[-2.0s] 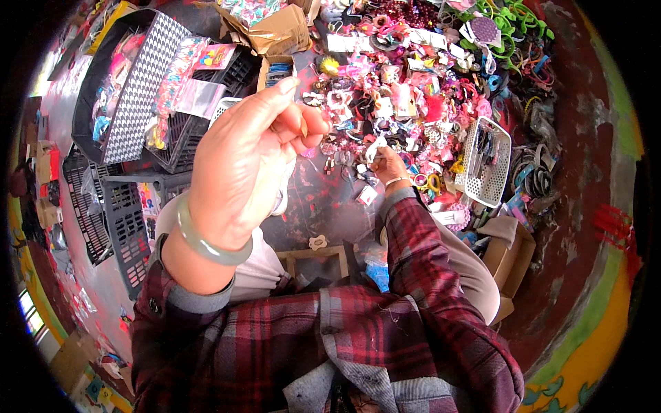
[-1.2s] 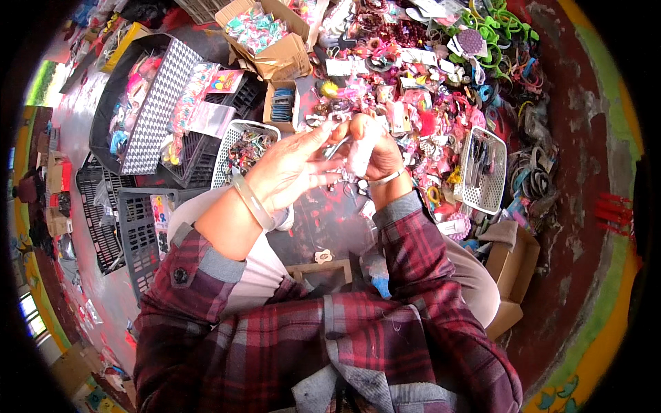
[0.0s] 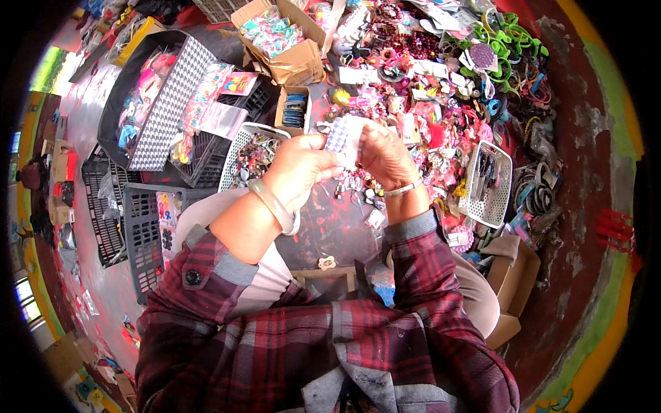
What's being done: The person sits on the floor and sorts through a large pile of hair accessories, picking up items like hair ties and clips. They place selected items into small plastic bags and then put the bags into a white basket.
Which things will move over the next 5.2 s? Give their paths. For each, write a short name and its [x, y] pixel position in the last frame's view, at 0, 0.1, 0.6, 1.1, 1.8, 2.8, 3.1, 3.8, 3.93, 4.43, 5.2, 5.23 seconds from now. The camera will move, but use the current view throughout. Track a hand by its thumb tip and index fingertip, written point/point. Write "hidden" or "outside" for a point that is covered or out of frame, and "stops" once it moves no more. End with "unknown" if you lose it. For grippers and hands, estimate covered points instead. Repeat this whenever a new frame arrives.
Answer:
pair of pale pink and houndstooth hair clips: [345, 138] [345, 141] [333, 128] [338, 143] [352, 110] [404, 96] [411, 111] [412, 116] [409, 121] [362, 89] [400, 112] [400, 111]
left hand: [340, 151]/[346, 148] [342, 152]/[349, 150] [337, 149]/[345, 139] [338, 160]/[347, 155] [361, 134]/[370, 118] [386, 85]/[401, 74] [382, 79]/[406, 79] [422, 114]/[436, 119] [418, 114]/[433, 127] [357, 60]/[378, 55] [382, 87]/[390, 90] [382, 89]/[391, 93]
right hand: [367, 129]/[347, 121] [358, 135]/[344, 127] [338, 134]/[330, 122] [415, 105]/[395, 95] [354, 118]/[339, 115] [393, 105]/[390, 113] [438, 112]/[406, 106] [420, 134]/[402, 131] [416, 139]/[398, 142] [415, 163]/[409, 160] [416, 123]/[413, 112] [420, 121]/[417, 109]

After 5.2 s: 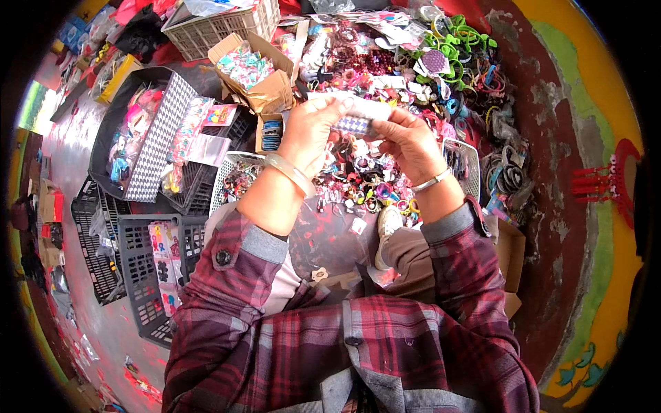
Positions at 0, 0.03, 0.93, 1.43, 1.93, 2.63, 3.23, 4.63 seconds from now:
pair of pale pink and houndstooth hair clips: [360, 117] [361, 117] [373, 134] [367, 108] [374, 126] [396, 173] [336, 188] hidden
left hand: [344, 100]/[351, 102] [344, 101]/[352, 104] [371, 142]/[375, 133] [363, 121]/[373, 118] [364, 132]/[373, 126] [184, 209]/[189, 211] [223, 163]/[229, 164] [213, 165]/[217, 167]
right hand: [374, 123]/[371, 116] [377, 121]/[374, 113] [381, 132]/[377, 126] [368, 115]/[359, 104] [391, 96]/[361, 99] [387, 146]/[392, 150] [316, 169]/[315, 170] [232, 156]/[236, 158]

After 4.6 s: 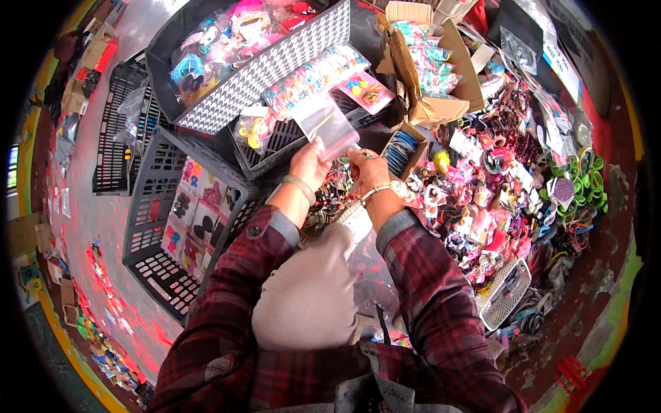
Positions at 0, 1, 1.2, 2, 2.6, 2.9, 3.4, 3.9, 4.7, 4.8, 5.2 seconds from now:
pair of pale pink and houndstooth hair clips: hidden hidden hidden hidden [370, 170] [373, 173] hidden hidden [522, 362] [524, 371] [542, 344]
small clear plastic bag: hidden hidden hidden hidden [351, 132] [353, 137] [353, 150] [358, 171] [524, 324] [529, 337] [585, 316]
left hand: [315, 138]/[319, 143] [347, 154]/[349, 149] [348, 154]/[350, 151] [345, 150]/[337, 147] [350, 153]/[349, 132] [341, 145]/[348, 130] [346, 146]/[352, 131] [345, 140]/[350, 126] [499, 273]/[484, 281] [543, 305]/[527, 301] [573, 326]/[577, 314]
right hand: [349, 149]/[352, 156] [361, 158]/[358, 154] [358, 152]/[357, 153] [365, 160]/[362, 157] [368, 146]/[365, 147] [367, 150]/[363, 152] [364, 159]/[361, 162] [384, 184]/[380, 186] [536, 349]/[530, 347] [539, 358]/[534, 357] [541, 334]/[537, 333]

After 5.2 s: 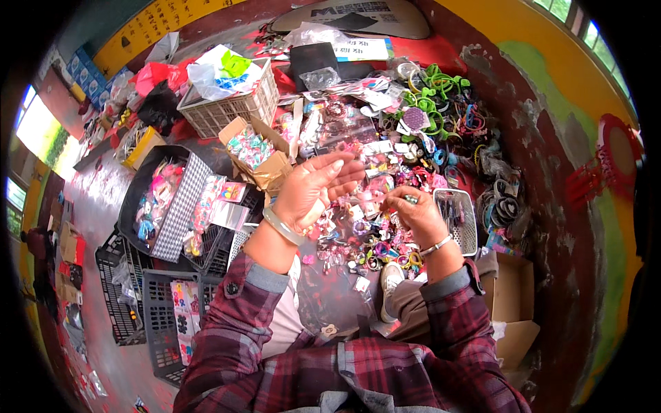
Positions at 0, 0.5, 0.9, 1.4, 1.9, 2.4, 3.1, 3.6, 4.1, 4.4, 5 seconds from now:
pair of pale pink and houndstooth hair clips: [410, 200] [416, 195] [410, 193] [449, 177] [446, 177] [386, 191] [387, 187] [390, 213] [394, 194] [391, 195] [389, 196]
small clear plastic bag: [349, 150] [377, 205] [373, 214] [391, 198] [378, 188] [358, 181] [360, 184] [358, 222] stops
left hand: [336, 164]/[350, 158] [363, 200]/[374, 202] [365, 198]/[374, 199] [355, 200]/[358, 203] [343, 175]/[346, 174] [351, 178]/[356, 183] [359, 190]/[356, 177] [357, 216]/[360, 205] [359, 205]/[365, 201] stops
right hand: [391, 197]/[388, 200] [391, 198]/[390, 186] [388, 195]/[388, 200] [431, 167]/[427, 173] [419, 168]/[423, 159] [363, 191]/[363, 189] [366, 187]/[367, 193] [376, 221]/[373, 221] [373, 204]/[373, 205] [369, 203]/[371, 201] [367, 204]/[369, 201]

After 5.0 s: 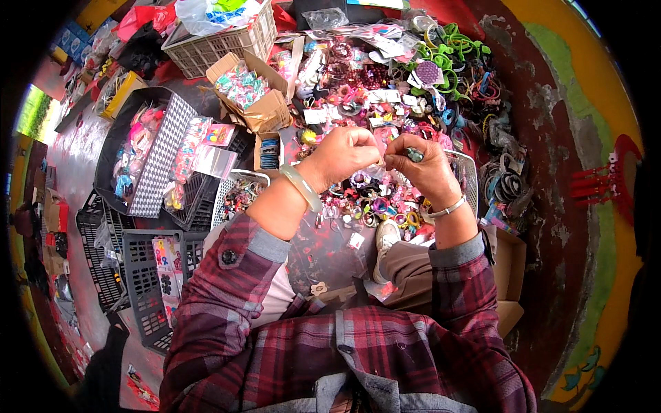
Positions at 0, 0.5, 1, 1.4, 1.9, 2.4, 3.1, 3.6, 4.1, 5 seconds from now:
pair of pale pink and houndstooth hair clips: [413, 155] [411, 155] [421, 162] [406, 150] [393, 150] [392, 161] [413, 140] [385, 155] [380, 166] [377, 162]
small clear plastic bag: [374, 178] [371, 182] [395, 194] [385, 180] [361, 182] [368, 181] [378, 146] [375, 157] [375, 169] [375, 164]
left hand: [373, 157]/[378, 158] [366, 157]/[370, 158] [384, 178]/[392, 182] [385, 166]/[395, 165] [368, 157]/[379, 156] [369, 168]/[379, 167] [354, 146]/[351, 149] [361, 151]/[358, 154] [368, 157]/[365, 165] [372, 139]/[376, 151]
right hand: [386, 160]/[388, 157] [384, 161]/[385, 159] [430, 126]/[422, 132] [431, 124]/[408, 128] [403, 154]/[399, 142] [404, 151]/[392, 150] [434, 137]/[428, 130] [398, 155]/[395, 147] [392, 167]/[386, 157] [401, 157]/[398, 141]

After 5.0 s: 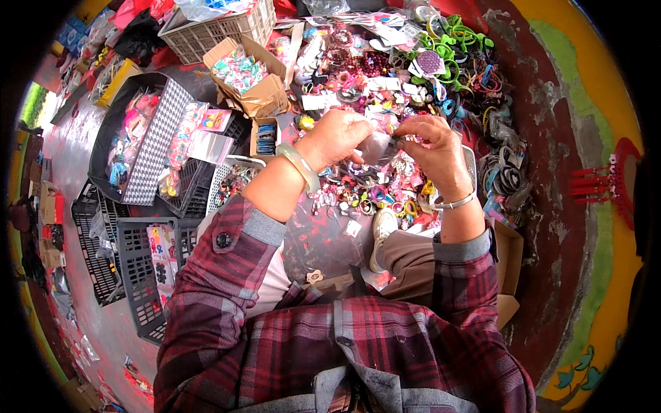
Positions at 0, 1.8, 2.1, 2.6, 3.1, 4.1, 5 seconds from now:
pair of pale pink and houndstooth hair clips: [378, 148] [373, 132] [371, 130] [367, 129] [381, 149] [370, 146] [384, 141]
small clear plastic bag: [376, 150] [374, 117] [373, 116] [364, 115] [381, 142] [374, 134] [386, 135]
left hand: [374, 125]/[377, 136] [371, 115]/[377, 108] [365, 108]/[373, 103] [359, 100]/[366, 99] [380, 111]/[394, 123] [368, 106]/[381, 108] [380, 128]/[389, 121]
right hand: [403, 144]/[400, 128] [395, 138]/[391, 133] [397, 135]/[392, 134] [386, 141]/[380, 141] [408, 122]/[398, 115] [414, 120]/[417, 112] [411, 121]/[414, 120]

